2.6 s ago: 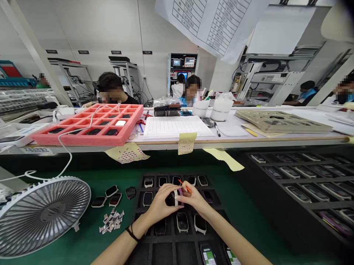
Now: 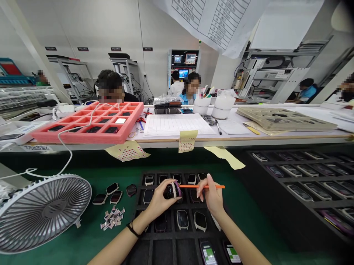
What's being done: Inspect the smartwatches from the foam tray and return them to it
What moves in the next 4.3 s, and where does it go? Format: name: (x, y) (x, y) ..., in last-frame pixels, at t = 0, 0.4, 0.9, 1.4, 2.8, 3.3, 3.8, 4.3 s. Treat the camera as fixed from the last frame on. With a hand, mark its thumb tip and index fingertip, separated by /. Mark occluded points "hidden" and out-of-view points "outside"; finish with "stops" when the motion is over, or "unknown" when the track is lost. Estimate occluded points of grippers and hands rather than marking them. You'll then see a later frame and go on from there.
orange pry stick: (201, 186) (201, 188) (198, 189) (197, 191) (246, 246) (251, 252) (246, 211) (196, 177)
white-framed smartwatch: (170, 191) (170, 191) (171, 192) (169, 192) hidden (140, 253) stops
purple smartwatch: (178, 189) (177, 189) (178, 190) (176, 190) (160, 253) stops
purple smartwatch: (209, 254) (209, 254) (209, 254) (209, 254) (209, 254) (209, 254) (210, 248) (170, 181)
purple smartwatch: (232, 253) (232, 253) (232, 253) (232, 253) (232, 253) (237, 256) (230, 213) (185, 180)
right hand: (208, 175)/(199, 192) (206, 177)/(197, 195) (195, 179)/(188, 193) (193, 181)/(185, 194) (236, 238)/(228, 236) (239, 243)/(230, 243) (234, 209)/(225, 203) (184, 181)/(183, 174)

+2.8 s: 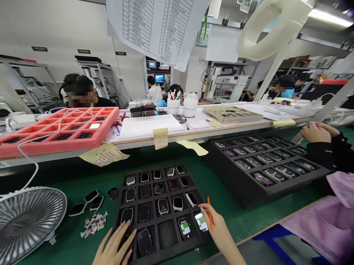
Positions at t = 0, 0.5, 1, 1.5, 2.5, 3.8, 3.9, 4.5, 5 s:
orange pry stick: (210, 212) (211, 215) (205, 184) (169, 168) (168, 171) (168, 172) (168, 172) (168, 172) (166, 175)
purple smartwatch: (185, 227) (185, 227) (184, 222) (149, 176) (148, 181) (151, 183) (150, 182) stops
purple smartwatch: (201, 222) (203, 221) (194, 189) (161, 172) (160, 176) (160, 179) stops
right hand: (201, 208)/(198, 210) (203, 210)/(198, 214) (196, 184)/(192, 183) (160, 172)/(160, 167) (161, 174)/(160, 170) (160, 175)/(159, 174) (160, 174)/(159, 174) (161, 174)/(159, 173) (158, 181)/(158, 174)

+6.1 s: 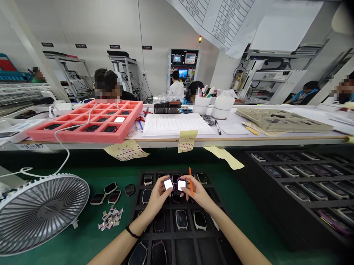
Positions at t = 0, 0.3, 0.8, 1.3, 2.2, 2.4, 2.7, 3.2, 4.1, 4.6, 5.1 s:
purple smartwatch: (168, 185) (168, 190) (170, 192) (170, 189) (170, 186) (170, 186) (171, 189) (170, 190) (170, 194) (171, 187) (170, 185)
left hand: (173, 187)/(170, 178) (171, 183)/(172, 184) (171, 184)/(174, 185) (172, 186)/(173, 182) (171, 186)/(171, 178) (174, 188)/(172, 177) (173, 186)/(174, 182) (173, 187)/(174, 183) (173, 186)/(175, 187) (170, 184)/(172, 178) (174, 189)/(170, 176)

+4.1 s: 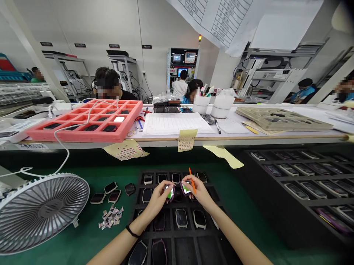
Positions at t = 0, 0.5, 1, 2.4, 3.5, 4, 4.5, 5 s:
purple smartwatch: (170, 193) (171, 186) (170, 184) (169, 183) (168, 188) (168, 186) (167, 190) (170, 185)
purple smartwatch: (185, 188) (181, 183) (185, 182) (182, 183) (184, 185) (180, 184) stops
left hand: (173, 185)/(174, 187) (170, 184)/(171, 177) (174, 188)/(170, 175) (173, 187)/(170, 174) (171, 184)/(172, 180) (170, 183)/(170, 179) (169, 182)/(172, 183) (175, 189)/(172, 177)
right hand: (182, 182)/(183, 182) (182, 183)/(180, 176) (181, 187)/(183, 177) (180, 189)/(181, 178) (182, 182)/(181, 179) (179, 188)/(179, 177) (181, 185)/(179, 177) (182, 183)/(179, 177)

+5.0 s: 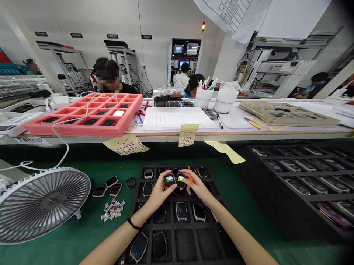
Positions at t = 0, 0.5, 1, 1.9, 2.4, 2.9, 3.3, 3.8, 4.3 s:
orange pry stick: (190, 177) (190, 177) (185, 184) (188, 188) (187, 186) (201, 188) (204, 188) (202, 189) (204, 194)
purple smartwatch: (170, 180) (172, 182) (174, 189) (173, 193) (174, 191) (170, 185) (170, 186) (170, 186) (172, 189)
purple smartwatch: (180, 180) (181, 182) (180, 186) (181, 190) (180, 189) (176, 183) (177, 183) (177, 185) (178, 188)
left hand: (175, 183)/(172, 172) (176, 190)/(175, 175) (176, 193)/(181, 180) (178, 197)/(182, 182) (176, 196)/(181, 181) (174, 191)/(175, 175) (175, 192)/(175, 175) (174, 193)/(175, 176) (176, 195)/(178, 178)
right hand: (183, 178)/(179, 172) (182, 178)/(178, 173) (178, 184)/(174, 178) (179, 195)/(173, 183) (179, 187)/(174, 179) (201, 180)/(188, 189) (205, 179)/(191, 190) (202, 180)/(189, 191) (197, 182)/(184, 195)

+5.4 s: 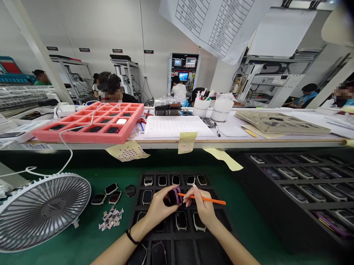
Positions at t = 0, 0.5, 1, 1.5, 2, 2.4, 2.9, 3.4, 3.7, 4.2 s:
orange pry stick: (202, 199) (199, 202) (202, 201) (203, 202) (204, 201) (203, 202) (200, 191) (194, 192) (193, 192) (198, 189)
right hand: (194, 188)/(184, 201) (190, 192)/(180, 204) (195, 191)/(184, 203) (195, 191)/(185, 204) (196, 190)/(186, 203) (195, 191)/(185, 203) (190, 184)/(188, 192) (180, 192)/(190, 193) (181, 191)/(191, 193) (187, 184)/(195, 192)

